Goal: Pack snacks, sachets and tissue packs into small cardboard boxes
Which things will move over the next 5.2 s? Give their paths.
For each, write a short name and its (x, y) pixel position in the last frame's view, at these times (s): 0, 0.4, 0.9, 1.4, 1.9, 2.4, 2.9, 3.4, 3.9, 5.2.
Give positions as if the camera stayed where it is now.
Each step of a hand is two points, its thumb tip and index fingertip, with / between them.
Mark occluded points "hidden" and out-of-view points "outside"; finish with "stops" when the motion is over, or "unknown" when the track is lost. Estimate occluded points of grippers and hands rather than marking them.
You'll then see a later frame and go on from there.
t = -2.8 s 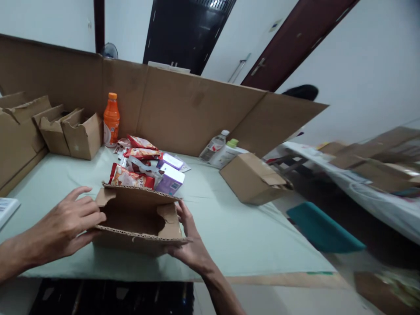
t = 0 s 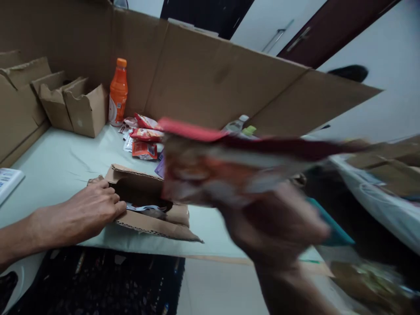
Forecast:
taped cardboard box: (148, 208) (138, 211) (140, 197) (150, 193) (174, 193) (341, 220) (337, 220) (329, 220) stops
red snack bag: (230, 166) (135, 191) (139, 196) hidden hidden hidden hidden hidden hidden hidden
small cardboard box: (87, 109) (87, 109) (87, 109) (87, 109) (87, 109) (87, 109) (87, 109) (84, 109) (87, 163) (137, 196)
purple tissue pack: (161, 168) (161, 168) (161, 168) (161, 168) (161, 168) (161, 168) (161, 168) (161, 168) (161, 168) (226, 157)
left hand: (109, 209)/(112, 221) (105, 212)/(112, 216) (94, 198)/(106, 179) (109, 192)/(115, 173) (113, 201)/(127, 190) (161, 219)/(179, 211) (131, 205)/(143, 196) (91, 96)/(83, 96) (59, 176)/(63, 180) (87, 204)/(101, 211)
right hand: (215, 184)/(222, 202) (154, 200)/(151, 202) (179, 181)/(167, 176) (183, 203)/(167, 188) (172, 230)/(164, 193) (315, 238)/(329, 225) unknown

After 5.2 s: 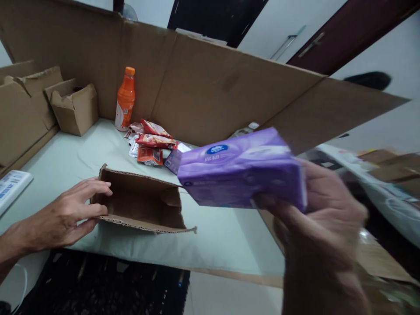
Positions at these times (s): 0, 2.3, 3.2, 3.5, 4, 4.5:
purple tissue pack: (240, 171) (123, 196) (120, 196) (119, 195) (120, 195) (116, 195)
purple tissue pack: (176, 157) (178, 190) (145, 184) (160, 189) (144, 198) (153, 203)
left hand: (94, 210)/(107, 217) (104, 218)/(104, 223) unknown
right hand: (240, 189)/(255, 162) (184, 200)/(180, 167) (153, 190)/(147, 162) (169, 196)/(165, 170) (154, 210)/(147, 194) (161, 171)/(157, 165)

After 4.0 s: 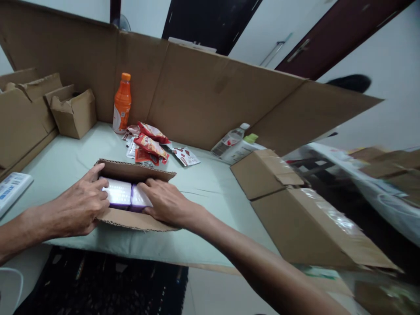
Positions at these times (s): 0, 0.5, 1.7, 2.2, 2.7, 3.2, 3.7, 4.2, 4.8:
small cardboard box: (136, 199) (134, 198) (225, 184) (244, 163) (241, 166) stops
purple tissue pack: (141, 196) (150, 200) hidden hidden hidden hidden hidden hidden hidden
small cardboard box: (73, 112) (73, 112) (73, 112) (73, 112) (79, 112) (91, 145) (137, 200) (143, 197) (141, 198)
red snack bag: (151, 146) (151, 146) (151, 146) (151, 146) (151, 146) (151, 146) (153, 146) (144, 162) (127, 195)
left hand: (97, 211)/(99, 215) (94, 205)/(98, 183) (145, 196)/(155, 183) (145, 206)/(151, 195) (93, 119)/(91, 108) (79, 134)/(79, 140) (93, 193)/(107, 203) (101, 196)/(114, 203) (107, 201)/(109, 199)
right hand: (151, 207)/(144, 192) (156, 170)/(153, 164) (235, 200)/(236, 181) (249, 167)/(257, 165) (173, 204)/(170, 194) (173, 201)/(170, 193) (162, 163)/(163, 151) unknown

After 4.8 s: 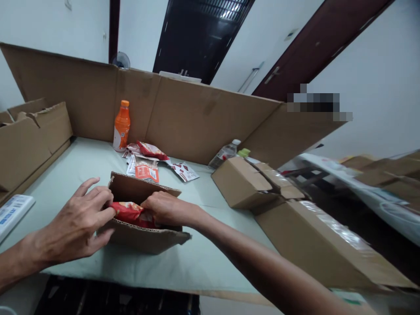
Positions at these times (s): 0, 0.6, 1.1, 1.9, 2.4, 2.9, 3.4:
small cardboard box: (144, 217) (146, 200) (147, 206) (138, 214) (139, 216) (139, 221) (142, 216)
red snack bag: (131, 214) (136, 223) (136, 223) (136, 223) (136, 223) (136, 223) hidden
red snack bag: (152, 151) (151, 148) (170, 132) (123, 210) (132, 210) (137, 213) (137, 213)
left hand: (112, 222)/(114, 220) (113, 226)/(127, 226) (108, 237)/(126, 238) (107, 232)/(120, 245) (97, 230)/(112, 232) (100, 223)/(111, 209) (110, 208)/(120, 191)
right hand: (149, 215)/(146, 222) (162, 150)/(156, 148) (167, 138)/(166, 145) (134, 215)/(134, 214) (153, 220)/(155, 219) (174, 219)/(168, 215) (166, 223)/(159, 189)

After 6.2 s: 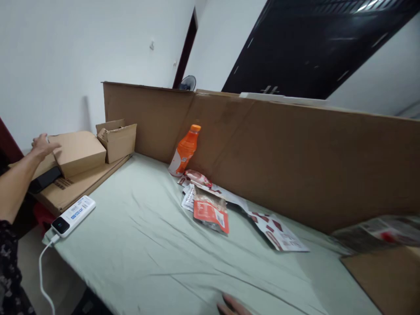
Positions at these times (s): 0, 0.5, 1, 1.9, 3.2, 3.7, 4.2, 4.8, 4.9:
open cardboard box: hidden hidden (203, 243) (244, 251) outside outside outside outside outside
orange and beige Squirrels snack pouch: (211, 210) (211, 210) (211, 210) (209, 204) hidden (209, 273) (204, 278) (197, 258) (199, 254)

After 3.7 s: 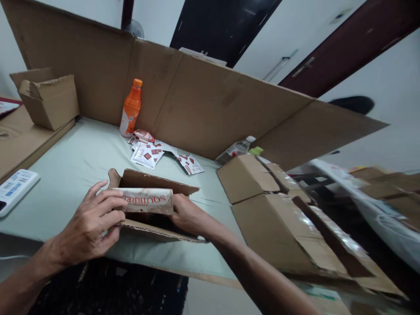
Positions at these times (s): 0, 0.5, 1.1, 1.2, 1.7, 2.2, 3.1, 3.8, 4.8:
open cardboard box: (154, 210) (155, 208) (158, 207) (157, 206) (163, 203) (164, 203) (156, 200) (149, 204) (151, 204)
orange and beige Squirrels snack pouch: (144, 200) (142, 205) (136, 194) (137, 191) (144, 194) (143, 198) (133, 195) (129, 205) hidden
white sachet with red squares: (147, 156) (147, 156) (147, 156) (147, 156) (147, 156) (136, 161) stops
left hand: (115, 219)/(125, 225) (114, 219)/(124, 224) (123, 214)/(125, 217) (125, 215)/(124, 214) (125, 213)/(138, 204) (121, 208)/(138, 199) (116, 207)/(125, 205) (107, 214)/(114, 218) (111, 208)/(118, 213)
right hand: (165, 211)/(149, 205) (156, 208)/(148, 204) (146, 193)/(140, 192) (145, 195)/(142, 192) (171, 156)/(168, 153) (149, 157)/(151, 154) (141, 196)/(141, 195) (137, 213)/(126, 196) (131, 205)/(128, 208)

